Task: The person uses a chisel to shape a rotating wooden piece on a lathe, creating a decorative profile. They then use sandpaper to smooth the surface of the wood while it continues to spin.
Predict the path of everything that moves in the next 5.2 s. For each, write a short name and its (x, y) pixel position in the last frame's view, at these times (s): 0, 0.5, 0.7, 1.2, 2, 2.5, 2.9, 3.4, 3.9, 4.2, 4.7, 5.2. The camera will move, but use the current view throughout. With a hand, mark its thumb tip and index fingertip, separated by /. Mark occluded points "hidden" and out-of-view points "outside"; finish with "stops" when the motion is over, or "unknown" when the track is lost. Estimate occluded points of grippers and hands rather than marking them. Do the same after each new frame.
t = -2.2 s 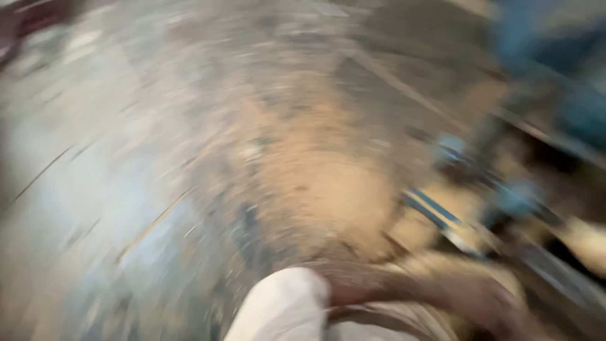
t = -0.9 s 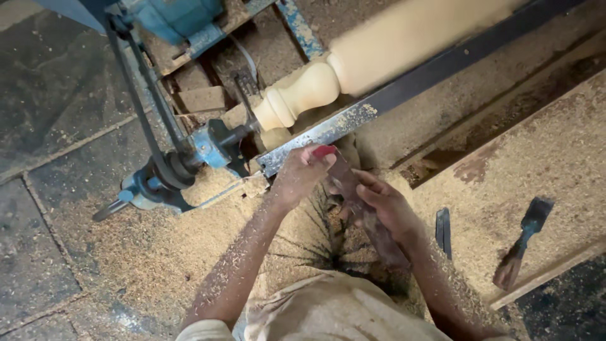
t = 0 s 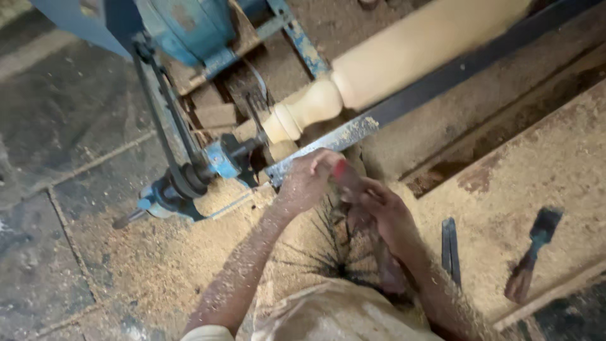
reddish sandpaper strip: (367, 210) (342, 152) (334, 130) (334, 128) (334, 141) (333, 146) (332, 144) (330, 141) (334, 144) (332, 147) (334, 145) (334, 141)
left hand: (332, 162)/(336, 156) (305, 93)/(301, 89) (321, 96)/(321, 95) (323, 89)/(330, 93) (315, 97)/(326, 90) (315, 104)/(322, 99) (319, 99)/(322, 96) (312, 98)/(318, 95) (317, 101)/(328, 95) (310, 104)/(324, 98) (313, 104)/(325, 95) (311, 105)/(316, 101)
right hand: (366, 201)/(358, 191) (341, 127)/(339, 127) (337, 117)/(335, 118) (338, 118)/(335, 120) (337, 117)/(334, 119) (340, 113)/(336, 115) (339, 115)/(335, 116) (341, 113)/(336, 115) (340, 113)/(335, 115) (338, 118)/(333, 120) (337, 118)/(332, 120) (340, 132)/(335, 134)

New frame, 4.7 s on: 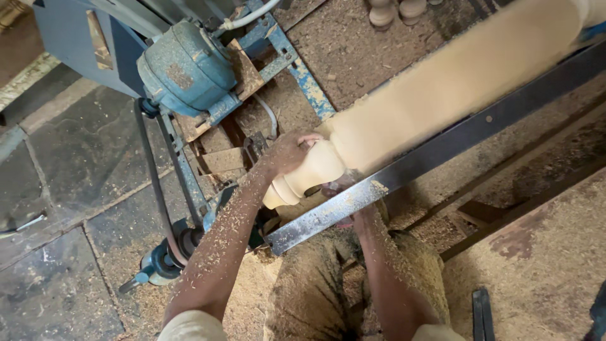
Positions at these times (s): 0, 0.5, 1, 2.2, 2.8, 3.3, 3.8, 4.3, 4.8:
reddish sandpaper strip: (333, 185) (333, 181) (338, 178) (341, 181) (341, 181) (336, 186) (341, 235) (338, 167) (335, 168)
left hand: (309, 148)/(322, 138) (306, 150)/(313, 143) (319, 141)/(323, 133) (317, 147)/(325, 136) (317, 145)/(328, 139) (305, 146)/(324, 137) (321, 236)/(336, 234) (325, 153)/(325, 150) (327, 149)/(323, 147)
right hand: (337, 156)/(334, 156) (341, 171)/(337, 171) (339, 164)/(335, 165) (346, 177)/(341, 178) (345, 184)/(339, 185) (339, 190)/(334, 191) (342, 227)/(346, 221) (336, 172)/(340, 177) (336, 173)/(339, 168)

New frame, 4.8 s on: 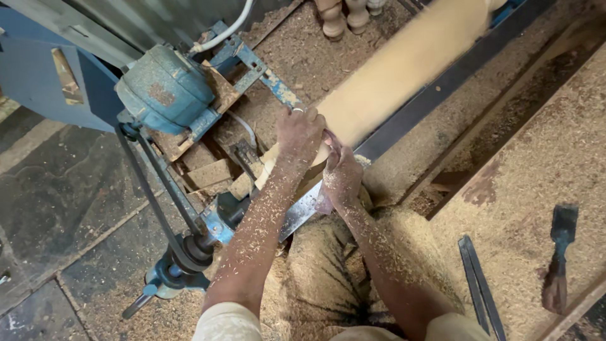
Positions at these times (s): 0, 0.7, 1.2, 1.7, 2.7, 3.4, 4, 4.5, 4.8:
reddish sandpaper strip: (331, 145) (333, 147) (334, 150) (331, 154) (315, 142) (311, 135) (310, 142) stops
left hand: (321, 127)/(317, 126) (325, 139)/(321, 129) (328, 144)/(321, 132) (320, 140)/(304, 130) (305, 128)/(291, 110) (306, 130)/(299, 126) (305, 121)/(310, 125) (303, 123)/(299, 121) (301, 124)/(301, 120)
right hand: (333, 149)/(335, 145) (333, 146)/(337, 152) (336, 145)/(338, 148) (334, 164)/(336, 166) (326, 168)/(328, 146) (322, 161)/(320, 142) (323, 164)/(323, 136) (324, 166)/(322, 141) (321, 168)/(319, 143)

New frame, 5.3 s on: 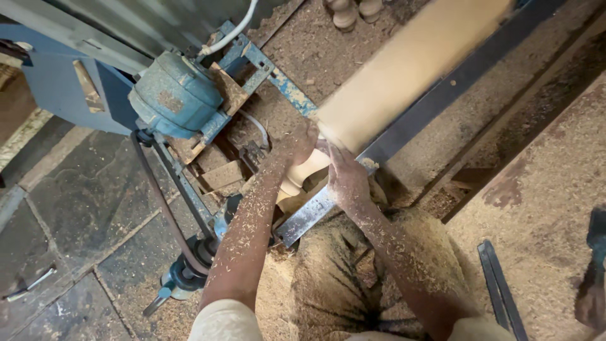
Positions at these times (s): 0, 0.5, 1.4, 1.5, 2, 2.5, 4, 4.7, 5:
reddish sandpaper strip: (323, 146) (328, 163) (334, 146) (334, 146) (337, 147) (337, 152) (313, 154) (316, 146) (314, 147)
left hand: (313, 127)/(309, 125) (323, 162)/(308, 144) (328, 138)/(321, 130) (329, 137)/(322, 131) (332, 144)/(326, 136) (331, 145)/(324, 136) (311, 131)/(311, 120) (311, 127)/(311, 124) (306, 128)/(308, 123)
right hand: (332, 163)/(331, 143) (333, 168)/(335, 165) (338, 152)/(343, 160) (338, 154)/(342, 159) (340, 153)/(345, 160) (341, 153)/(346, 163) (328, 176)/(328, 153) (327, 169)/(326, 146) (328, 173)/(324, 145)

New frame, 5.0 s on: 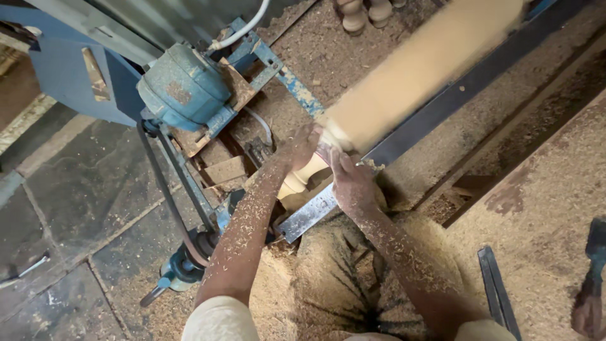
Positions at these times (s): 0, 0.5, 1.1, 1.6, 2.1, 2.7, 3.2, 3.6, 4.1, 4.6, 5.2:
reddish sandpaper strip: (324, 152) (324, 151) (321, 150) (326, 148) (317, 169) (295, 126) (289, 129) (287, 131) (285, 130) (285, 127) (290, 121)
left hand: (318, 132)/(318, 126) (320, 132)/(318, 122) (317, 131)/(316, 124) (326, 124)/(324, 113) (311, 156)/(310, 138) (310, 158)/(314, 137) (316, 147)/(314, 136) (317, 155)/(314, 136) (290, 153)/(281, 110) (315, 139)/(320, 111) (314, 130)/(313, 120)
right hand: (336, 178)/(335, 150) (338, 175)/(336, 149) (331, 167)/(333, 145) (337, 168)/(338, 148) (333, 186)/(322, 167) (327, 154)/(334, 157) (327, 161)/(335, 160) (321, 160)/(330, 159) (324, 159)/(331, 157) (319, 156)/(328, 157) (323, 147)/(332, 151)

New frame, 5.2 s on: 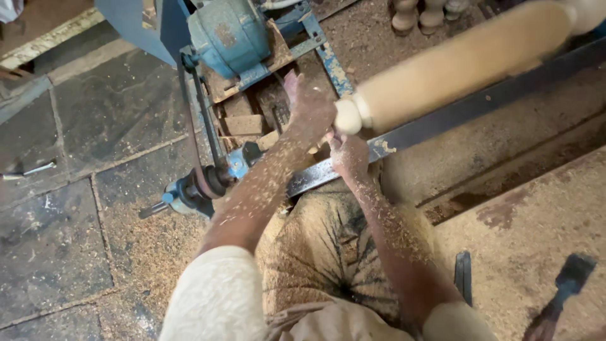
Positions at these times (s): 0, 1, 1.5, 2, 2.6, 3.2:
reddish sandpaper strip: (301, 102) (296, 90) (293, 94) (299, 90) (307, 86) (299, 88)
left hand: (323, 116)/(324, 106) (326, 131)/(336, 112) (303, 141)/(298, 88) (322, 128)/(331, 100) (329, 130)/(330, 121) (330, 134)/(331, 121)
right hand: (329, 136)/(336, 142) (332, 147)/(338, 145) (331, 148)/(336, 147) (334, 148)/(339, 147) (336, 141)/(345, 148) (336, 140)/(341, 142)

